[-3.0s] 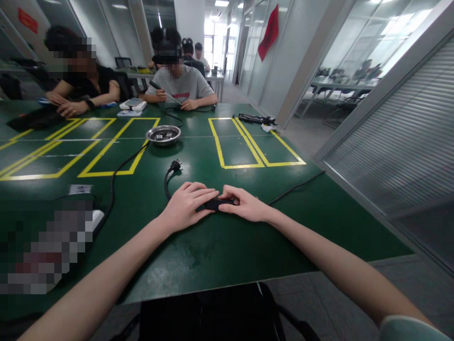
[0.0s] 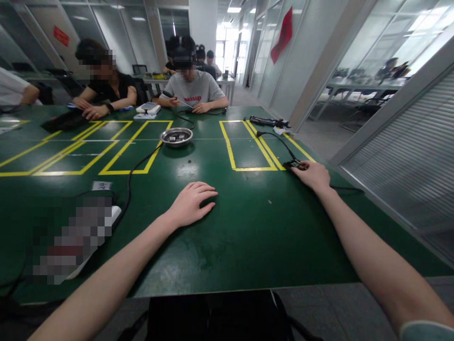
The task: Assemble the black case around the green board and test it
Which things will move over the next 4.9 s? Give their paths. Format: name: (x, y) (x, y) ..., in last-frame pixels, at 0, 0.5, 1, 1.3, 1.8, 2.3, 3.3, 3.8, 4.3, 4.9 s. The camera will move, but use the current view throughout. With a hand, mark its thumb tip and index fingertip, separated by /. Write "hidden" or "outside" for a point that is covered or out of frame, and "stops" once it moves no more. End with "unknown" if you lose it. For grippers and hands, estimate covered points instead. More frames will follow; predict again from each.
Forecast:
green circuit board with black power cord: hidden (233, 212) (229, 214) (225, 210) (226, 209) (225, 204) (222, 200) stops
black case bottom half: hidden (230, 224) (228, 232) (228, 232) (225, 231) (225, 220) (224, 215) stops
black case top half: hidden (220, 203) (224, 196) (225, 195) (223, 189) (223, 189) (223, 189) (223, 189) (223, 189) (223, 183)
left hand: (213, 203)/(219, 198) (224, 215)/(220, 204) (224, 228)/(219, 211) (223, 229)/(222, 209) (221, 224)/(221, 205) (217, 206)/(218, 200) (211, 201)/(213, 200) stops

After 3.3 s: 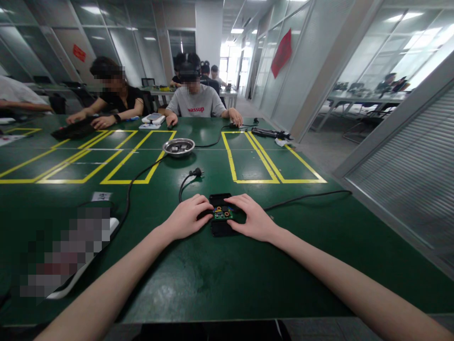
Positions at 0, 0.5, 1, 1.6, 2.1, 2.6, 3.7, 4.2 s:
right hand: (230, 221)/(222, 202) (229, 220)/(222, 204) (240, 221)/(240, 206) (239, 229)/(241, 210) (238, 222)/(241, 208) (243, 211)/(242, 212) (238, 218)/(235, 218) (237, 215)/(237, 219)

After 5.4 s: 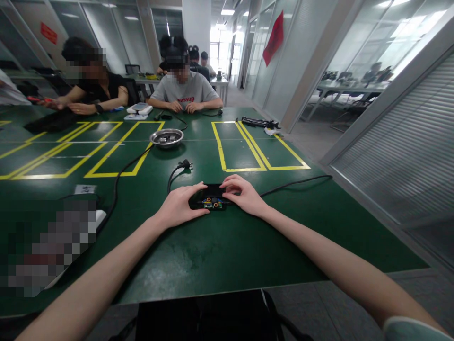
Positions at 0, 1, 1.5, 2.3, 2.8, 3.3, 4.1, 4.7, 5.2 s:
green circuit board with black power cord: (213, 204) (213, 204) (213, 204) (213, 203) (212, 200) (213, 202) (215, 201) (221, 194) (284, 156)
black case bottom half: (214, 207) (214, 207) (213, 208) (213, 206) (211, 204) (212, 207) (213, 205) (220, 198) (283, 159)
black case top half: (212, 190) (213, 194) (213, 199) (212, 199) (211, 196) (213, 199) (214, 199) (221, 191) (285, 154)
left hand: (206, 211)/(206, 187) (205, 211)/(205, 193) (206, 208)/(200, 202) (211, 207)/(213, 192) (209, 205)/(214, 183) (208, 210)/(211, 191) (213, 207)/(210, 199) (209, 201)/(211, 189) (206, 202)/(211, 191)
right hand: (222, 195)/(219, 191) (221, 198)/(218, 193) (218, 213)/(215, 201) (217, 210)/(210, 198) (219, 203)/(211, 197) (216, 208)/(213, 197) (217, 209)/(212, 196) (223, 200)/(213, 185) (279, 159)/(285, 149)

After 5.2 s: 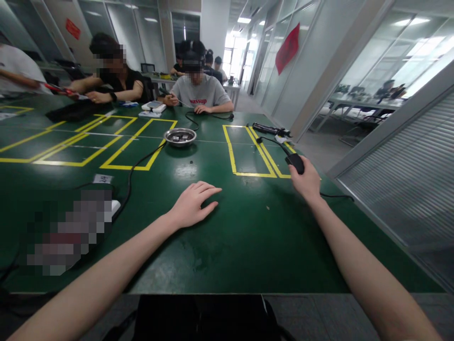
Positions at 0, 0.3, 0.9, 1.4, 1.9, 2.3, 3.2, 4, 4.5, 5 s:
green circuit board with black power cord: (295, 164) (295, 173) (293, 175) (295, 174) (296, 173) (295, 173) (297, 174) (228, 207) (226, 204) (226, 204)
black case bottom half: (294, 167) (294, 176) (292, 178) (294, 177) (294, 176) (293, 176) (294, 176) (227, 215) stops
black case top half: (296, 162) (296, 171) (296, 168) (299, 171) (296, 170) (296, 169) (299, 171) (224, 198) stops
left hand: (216, 202)/(221, 192) (216, 204)/(223, 190) (215, 204)/(222, 194) (215, 205)/(222, 194) (216, 205)/(221, 201) (216, 205)/(221, 202) (216, 206)/(220, 204) (218, 206)/(223, 197) (217, 203)/(217, 203) (215, 204)/(214, 204)
right hand: (290, 166)/(296, 157) (289, 175)/(294, 168) (299, 167)/(300, 169) (291, 172)/(299, 170) (288, 173)/(295, 175) (288, 173)/(292, 173) (292, 173)/(296, 171) (223, 214)/(219, 204) (221, 213)/(220, 199) (234, 202)/(236, 205)

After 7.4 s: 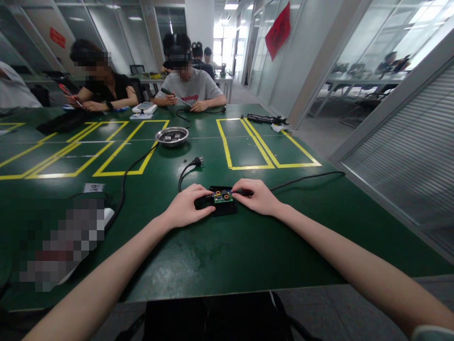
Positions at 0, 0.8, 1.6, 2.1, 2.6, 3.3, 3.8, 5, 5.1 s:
left hand: (213, 208)/(214, 197) (206, 209)/(209, 209) (206, 206)/(209, 206) (207, 204)/(210, 205) (206, 204)/(207, 208) (206, 202)/(206, 207) (205, 203)/(209, 203) (207, 194)/(210, 184) (206, 193)/(209, 183)
right hand: (232, 194)/(232, 197) (232, 203)/(230, 206) (230, 204)/(229, 206) (234, 199)/(231, 203) (233, 199)/(239, 204) (233, 196)/(236, 198) (231, 192)/(222, 192) (229, 192)/(223, 182) (229, 193)/(224, 182)

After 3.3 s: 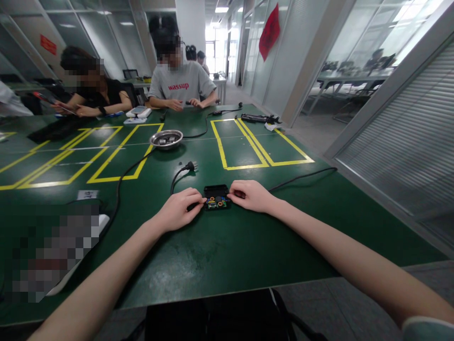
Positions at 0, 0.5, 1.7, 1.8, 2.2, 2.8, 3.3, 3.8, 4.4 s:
black case top half: (216, 190) (213, 190) (215, 189) (214, 189) (213, 190) (217, 198) (217, 199) (216, 199) (218, 204)
left hand: (202, 204)/(202, 208) (201, 205)/(205, 205) (203, 195)/(206, 185) (202, 195)/(205, 185) (201, 189)/(205, 187) (201, 188)/(205, 197) (206, 196)/(205, 201) (214, 202)/(214, 199) (220, 212)/(205, 210)
right hand: (229, 197)/(232, 199) (227, 193)/(218, 193) (225, 193)/(219, 183) (225, 193)/(219, 183) (225, 188)/(220, 184) (227, 183)/(221, 188) (225, 191)/(222, 194) (220, 203)/(218, 200) (218, 214)/(223, 206)

